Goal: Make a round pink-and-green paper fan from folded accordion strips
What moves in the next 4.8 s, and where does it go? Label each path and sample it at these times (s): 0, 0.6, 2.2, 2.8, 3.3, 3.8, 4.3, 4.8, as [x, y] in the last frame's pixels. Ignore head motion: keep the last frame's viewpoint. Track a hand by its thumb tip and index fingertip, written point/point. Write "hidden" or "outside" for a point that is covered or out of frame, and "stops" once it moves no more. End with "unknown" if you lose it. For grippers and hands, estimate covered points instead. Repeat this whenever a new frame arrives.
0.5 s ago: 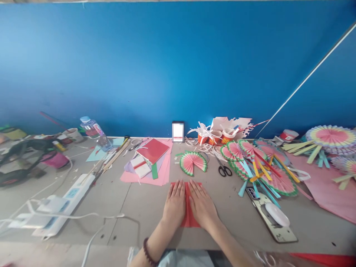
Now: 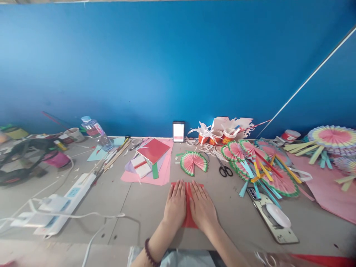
red paper half-sheet: [180, 204] [179, 201] [168, 183] [167, 164] stops
red paper half-sheet: [195, 204] [195, 202] hidden [192, 176] [186, 176] [185, 185] [183, 188] [186, 187]
left hand: [180, 197]/[185, 184] [180, 201]/[185, 186] [162, 185]/[164, 183] [170, 168]/[174, 163] [177, 172]/[180, 175] unknown

